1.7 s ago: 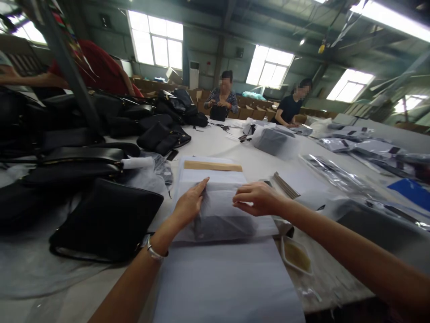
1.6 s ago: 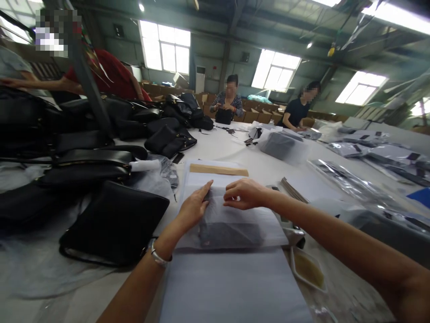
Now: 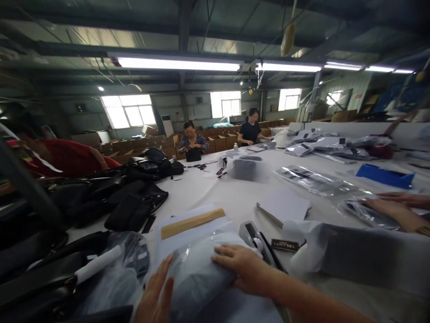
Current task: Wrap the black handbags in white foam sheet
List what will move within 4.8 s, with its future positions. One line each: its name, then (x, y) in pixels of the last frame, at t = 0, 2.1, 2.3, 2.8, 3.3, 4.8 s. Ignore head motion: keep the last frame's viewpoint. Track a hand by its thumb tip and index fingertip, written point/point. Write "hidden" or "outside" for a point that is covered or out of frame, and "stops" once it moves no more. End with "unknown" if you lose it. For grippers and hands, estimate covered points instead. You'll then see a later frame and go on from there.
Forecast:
black handbag: (202, 278) (250, 177) stops
white foam sheet: (202, 271) (247, 175) stops
black handbag with zipper and tag: hidden outside outside outside (163, 275) (215, 282)
left hand: (170, 275)/(171, 256) outside outside outside outside outside
right hand: (229, 287)/(212, 256) (176, 281)/(170, 275) unknown

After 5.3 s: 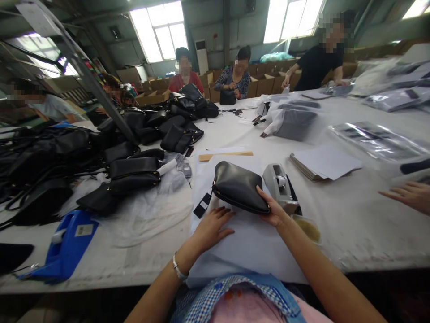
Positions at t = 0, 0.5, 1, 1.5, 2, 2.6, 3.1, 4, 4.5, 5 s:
black handbag with zipper and tag: (240, 187) (238, 199) (244, 210) (245, 208) (234, 209) (236, 205) (237, 211) (235, 232) (231, 227) (235, 233)
white foam sheet: (232, 242) (232, 242) (232, 242) (232, 242) (232, 242) (240, 167) (249, 161) (245, 272) (236, 274) (239, 279)
left hand: (234, 232)/(237, 215) (225, 281)/(225, 269) (205, 223)/(208, 216) (209, 237)/(214, 215) (203, 194)/(204, 189) (224, 166)/(221, 164) (226, 161)/(224, 157) (220, 211)/(229, 203) (189, 206)/(197, 201) (222, 215)/(229, 203)
right hand: (255, 189)/(249, 190) (254, 196)/(249, 201) (260, 206)/(253, 211) (260, 204)/(254, 210) (250, 199)/(244, 200) (252, 199)/(245, 196) (253, 201)/(244, 201) (242, 214)/(230, 204) (241, 215)/(229, 210) (242, 218)/(231, 215)

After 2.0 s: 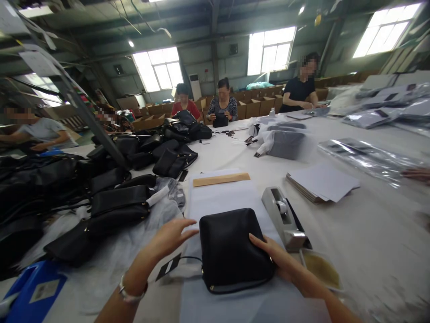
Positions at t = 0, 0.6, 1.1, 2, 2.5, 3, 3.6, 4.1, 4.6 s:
black handbag with zipper and tag: (234, 249) (236, 243) (237, 253) (237, 285) (232, 277) (237, 289) (244, 286) (239, 290) (239, 287)
white foam sheet: (232, 301) (235, 198) (240, 198) outside outside outside outside outside (239, 301)
left hand: (197, 231)/(198, 224) (219, 191)/(217, 188) (221, 188)/(219, 183) (217, 253)/(227, 241) (180, 248)/(190, 240) (220, 262)/(226, 244) (234, 276)/(236, 254) (231, 271)/(234, 254) (224, 244)/(229, 242)
right hand: (251, 234)/(244, 234) (253, 234)/(245, 229) (254, 238)/(245, 235) (243, 256)/(228, 243) (243, 257)/(228, 250) (244, 262)/(231, 257) outside outside (247, 234)/(247, 232)

